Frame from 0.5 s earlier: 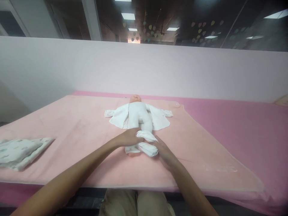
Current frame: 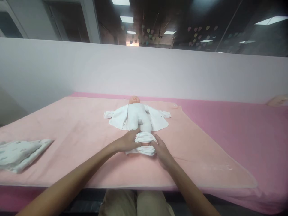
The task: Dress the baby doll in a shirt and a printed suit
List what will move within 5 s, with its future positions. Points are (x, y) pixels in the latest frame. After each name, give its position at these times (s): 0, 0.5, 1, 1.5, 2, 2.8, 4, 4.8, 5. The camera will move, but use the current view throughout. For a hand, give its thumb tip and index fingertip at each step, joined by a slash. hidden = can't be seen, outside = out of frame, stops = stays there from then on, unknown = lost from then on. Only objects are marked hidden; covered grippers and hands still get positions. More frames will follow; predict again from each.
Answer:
white printed baby pants: (144, 143) (142, 142) (142, 140) (142, 137) (142, 137) (141, 136) (139, 139) stops
left hand: (144, 145)/(144, 138) (139, 143)/(142, 140) (144, 142)/(142, 136) (138, 139)/(143, 130) (139, 138)/(144, 132) (134, 122)/(133, 130) (135, 125)/(135, 129) (133, 123)/(125, 129) (132, 121)/(126, 130)
right hand: (150, 142)/(147, 136) (146, 143)/(146, 139) (149, 143)/(146, 134) (146, 142)/(144, 133) (149, 143)/(148, 134) (144, 128)/(146, 127) (136, 130)/(144, 132) (143, 128)/(154, 128) (148, 126)/(155, 130)

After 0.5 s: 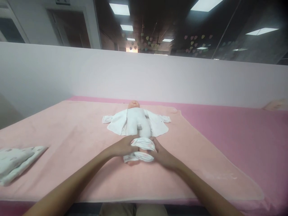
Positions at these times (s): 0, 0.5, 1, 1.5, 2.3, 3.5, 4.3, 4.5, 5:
white printed baby pants: (142, 148) (142, 147) (141, 143) (142, 142) (140, 141) (139, 145) (141, 145) (141, 146) (142, 143)
left hand: (138, 150)/(142, 146) (144, 149)/(142, 142) (137, 145)/(143, 136) (139, 144)/(144, 138) (134, 127)/(133, 136) (134, 130)/(134, 135) (133, 128)/(125, 134) (131, 126)/(125, 135) (132, 127)/(129, 133)
right hand: (147, 149)/(146, 145) (149, 150)/(146, 140) (146, 149)/(144, 138) (150, 149)/(148, 139) (144, 133)/(146, 133) (136, 136)/(144, 138) (143, 133)/(154, 133) (148, 131)/(155, 135) (146, 122)/(146, 125)

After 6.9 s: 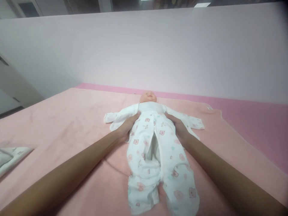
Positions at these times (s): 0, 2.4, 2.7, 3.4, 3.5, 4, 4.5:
white printed baby pants: (159, 158) (160, 164) (161, 165) (157, 157) (158, 157) (156, 147) (156, 148)
baby doll in a white shirt: (151, 109) (151, 110) (151, 110) (149, 105) (148, 105) (147, 101) (147, 102)
right hand: (164, 114)/(158, 117) (166, 114)/(156, 121) (165, 117)/(172, 129) (161, 107)/(165, 115) (159, 110)/(164, 115) (157, 103)/(162, 108) (164, 114)/(163, 117)

